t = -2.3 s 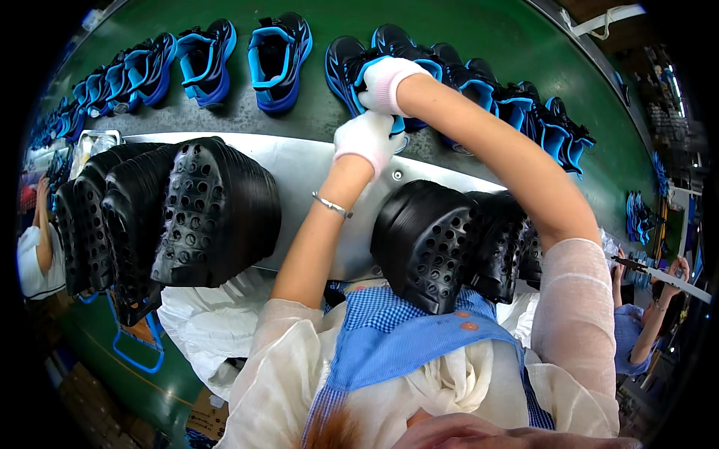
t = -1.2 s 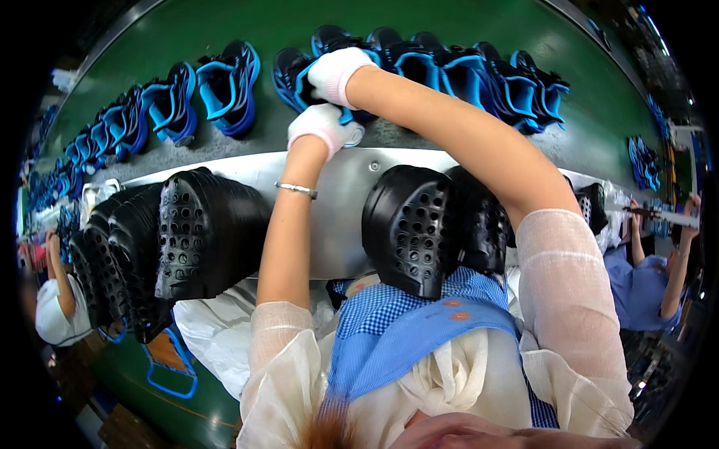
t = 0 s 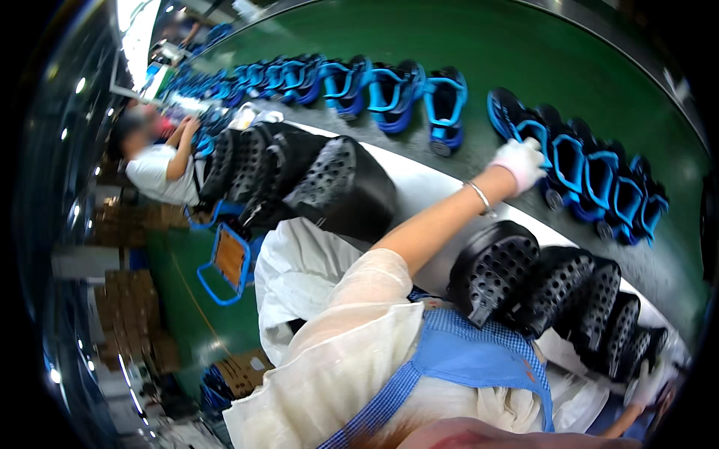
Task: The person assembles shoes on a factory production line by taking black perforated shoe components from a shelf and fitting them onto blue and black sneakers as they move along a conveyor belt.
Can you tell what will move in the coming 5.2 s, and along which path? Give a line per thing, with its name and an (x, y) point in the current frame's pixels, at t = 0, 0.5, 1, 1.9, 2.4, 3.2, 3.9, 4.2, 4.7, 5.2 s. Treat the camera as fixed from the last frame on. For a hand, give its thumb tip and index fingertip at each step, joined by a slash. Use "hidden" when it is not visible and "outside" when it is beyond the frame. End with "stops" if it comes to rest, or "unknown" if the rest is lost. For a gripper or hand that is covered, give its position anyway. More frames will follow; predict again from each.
black and blue sneaker: (517, 126) (513, 126) (509, 121) (509, 121) (502, 119) (481, 114) (473, 106) (472, 110) (467, 109) (458, 107)
black perforated shoe insert: hidden (665, 341) (679, 249) (532, 135) (562, 156) (491, 120) hidden hidden hidden hidden
left hand: (542, 175)/(533, 167) (535, 177)/(532, 155) (584, 172)/(573, 135) (534, 136)/(539, 128) (529, 169)/(526, 151) (505, 159)/(500, 149) (508, 160)/(500, 153) (504, 162)/(500, 157) (502, 160)/(495, 154) (484, 144)/(478, 142)
right hand: (647, 363)/(658, 355) (655, 359)/(664, 355) (679, 293)/(692, 274) (558, 164)/(569, 159) (581, 176)/(594, 179) (494, 120)/(515, 125) (483, 121)/(495, 120) (484, 115)/(494, 116) (480, 116)/(489, 115) (531, 146)/(538, 143)

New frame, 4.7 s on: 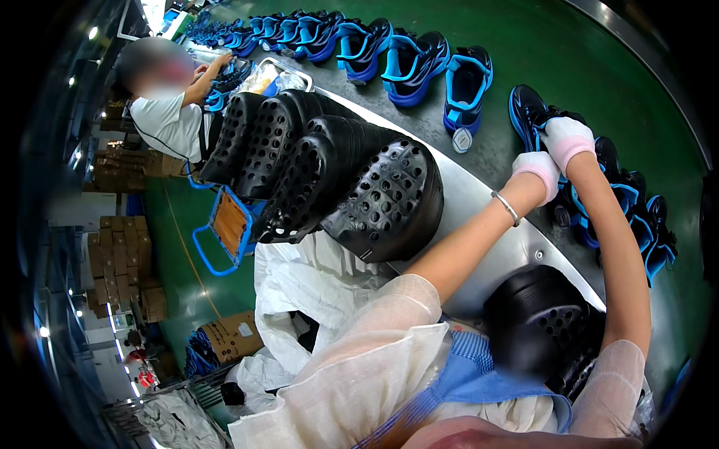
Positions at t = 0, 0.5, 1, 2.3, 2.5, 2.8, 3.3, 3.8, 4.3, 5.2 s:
black and blue sneaker: (573, 166) (573, 166) (573, 166) (558, 151) (555, 147) (550, 138) (589, 170) stops
left hand: (552, 188)/(544, 177) (541, 167)/(533, 161) (531, 161)/(530, 141) (535, 217)/(540, 202) (539, 211)/(536, 198) (543, 188)/(529, 178) (582, 207)/(583, 185) (560, 198)/(572, 168) (558, 204)/(559, 170) (577, 195)/(576, 182)
right hand: (544, 134)/(552, 135) (610, 216)/(614, 210) (643, 387)/(646, 380) (631, 388)/(631, 383) (629, 389)/(630, 384) (623, 398)/(626, 393) (624, 431)/(626, 428) (616, 415)/(626, 412) (618, 414)/(629, 410) (596, 427)/(611, 420)

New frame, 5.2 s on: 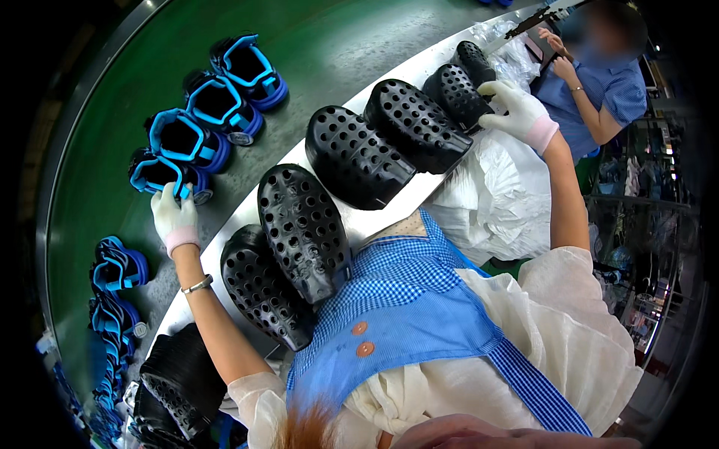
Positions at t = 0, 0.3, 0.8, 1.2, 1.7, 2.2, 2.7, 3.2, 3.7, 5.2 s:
black and blue sneaker: (169, 176) (162, 184) (154, 193) (146, 205) (136, 214) (136, 214) (144, 200) (150, 206) (154, 203) (130, 239)
black and blue sneaker: (188, 139) (188, 139) (188, 139) (188, 139) (188, 139) (188, 139) (188, 139) (188, 139) (188, 139) (160, 176)
black perforated shoe insert: hidden hidden (474, 55) (472, 38) (146, 259) (163, 263) (145, 213) hidden hidden hidden
left hand: (187, 189)/(178, 188) (185, 200)/(169, 188) (194, 216)/(163, 205) (171, 225)/(146, 220) (102, 260)/(115, 227) (128, 263)/(139, 243) (176, 215)/(166, 207) (179, 213)/(174, 211) (179, 208)/(181, 209) (182, 186)/(175, 179)
right hand: (485, 119)/(482, 93) (478, 114)/(477, 88) (493, 91)/(484, 69) (501, 56)/(495, 32) (182, 245)/(138, 228) (180, 268)/(181, 234) (139, 202)/(148, 172) (156, 207)/(153, 203) (155, 205)/(151, 202) (235, 128)/(240, 114)

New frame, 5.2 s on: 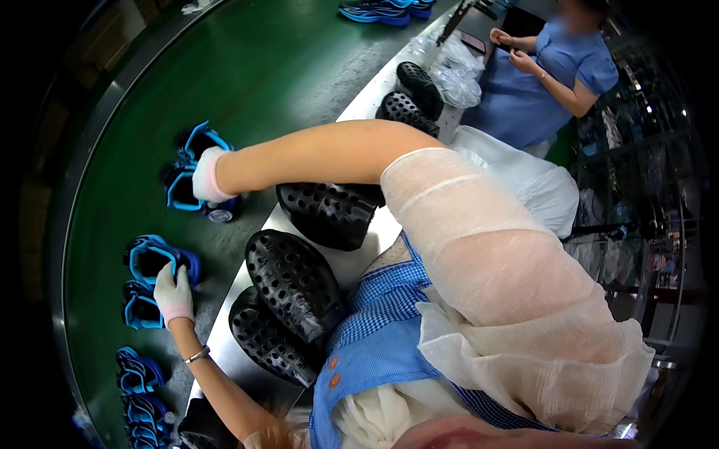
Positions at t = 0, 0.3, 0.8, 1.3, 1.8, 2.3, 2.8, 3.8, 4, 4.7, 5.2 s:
black and blue sneaker: (161, 260) (191, 237) (188, 242) (185, 250) (178, 257) (178, 261) (169, 272) (154, 292) (155, 289) stops
black and blue sneaker: (197, 189) (220, 183) stops
black perforated shoe insert: (418, 85) (418, 85) (412, 88) (413, 88) (411, 87) (406, 65) (160, 318) (164, 274) (159, 277) hidden hidden
left hand: (182, 268)/(174, 262) (217, 250)/(210, 257) (211, 256)/(204, 267) (207, 261)/(198, 271) (204, 266)/(197, 269) (187, 277)/(170, 263) (144, 329)/(156, 266) (199, 265)/(188, 259) (200, 262)/(191, 259) (210, 263)/(208, 265) (208, 264)/(205, 274)
right hand: (213, 209)/(215, 195) (305, 113)/(300, 102) (415, 95)/(420, 80) (420, 96)/(427, 82) (421, 98)/(423, 81) (423, 81)/(426, 62) (209, 300)/(174, 287) (163, 260)/(177, 228) (153, 265)/(166, 235) (178, 269)/(176, 264) (172, 277)/(170, 270)

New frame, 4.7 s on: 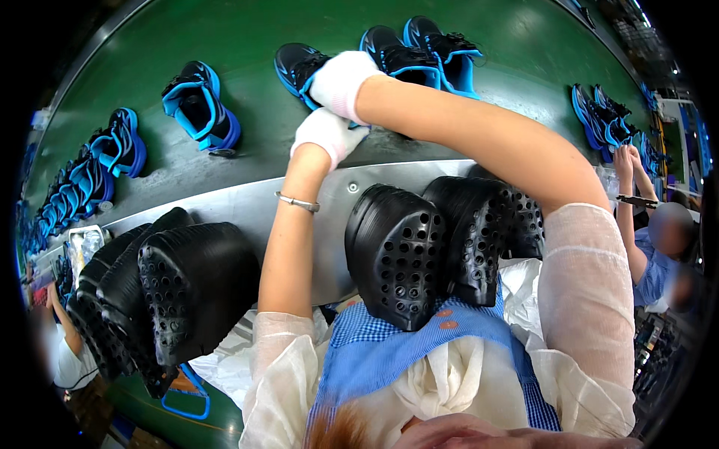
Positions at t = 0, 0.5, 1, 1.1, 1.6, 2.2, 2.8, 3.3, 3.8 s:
black and blue sneaker: (315, 81) (306, 84) (306, 83) (299, 85) (297, 78) (248, 88) stops
black and blue sneaker: (399, 62) (399, 62) (399, 62) (399, 62) (399, 62) (399, 75) (444, 92) hidden hidden
black perforated shoe insert: (554, 203) (554, 203) (554, 203) (554, 203) (554, 203) (554, 202) (575, 205) (493, 95) (431, 64)
left hand: (367, 126)/(352, 123) (363, 124)/(339, 125) (351, 122)/(332, 123) (350, 119)/(333, 123) (338, 104)/(330, 68) (393, 101)/(388, 95) (432, 111)/(438, 90) (563, 88)/(563, 88) (474, 26)/(475, 32)
right hand: (332, 94)/(328, 87) (320, 92)/(318, 85) (370, 107)/(373, 97) (453, 133)/(454, 120) (586, 243)/(586, 237) (565, 231)/(575, 222) (585, 236)/(595, 231) (548, 195)/(553, 156) (509, 137)/(511, 130)

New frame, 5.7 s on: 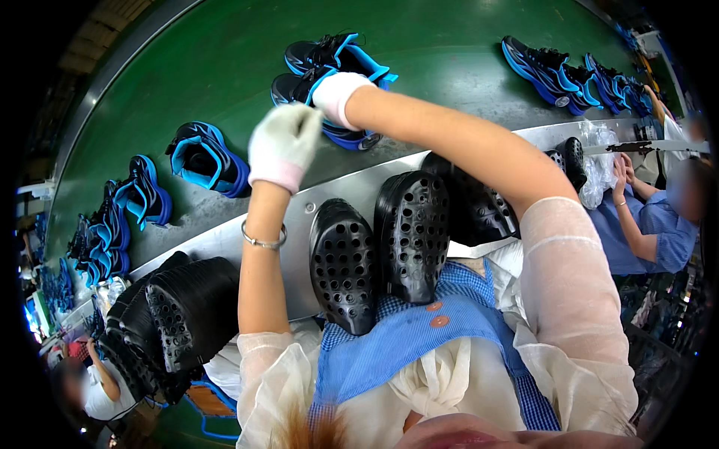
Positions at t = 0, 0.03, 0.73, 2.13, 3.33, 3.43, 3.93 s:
black and blue sneaker: (320, 107) (321, 106) (293, 111) (358, 124) stops
black and blue sneaker: (339, 61) (339, 61) (339, 61) (339, 61) (319, 88) (321, 89) hidden
black perforated shoe insert: (573, 161) (573, 161) (573, 161) (563, 149) (582, 144) (584, 140) (406, 108)
left hand: (319, 113)/(312, 114) (326, 124)/(320, 122) (328, 152)/(330, 139) (303, 118)/(305, 86) (338, 117)/(341, 98) (342, 109)/(343, 83) (364, 96)/(392, 77)
right hand: (322, 112)/(309, 101) (321, 116)/(308, 103) (299, 126)/(291, 120) (556, 159)/(568, 151) (577, 164)/(590, 160) (578, 159)/(594, 153) (431, 149)/(446, 111)

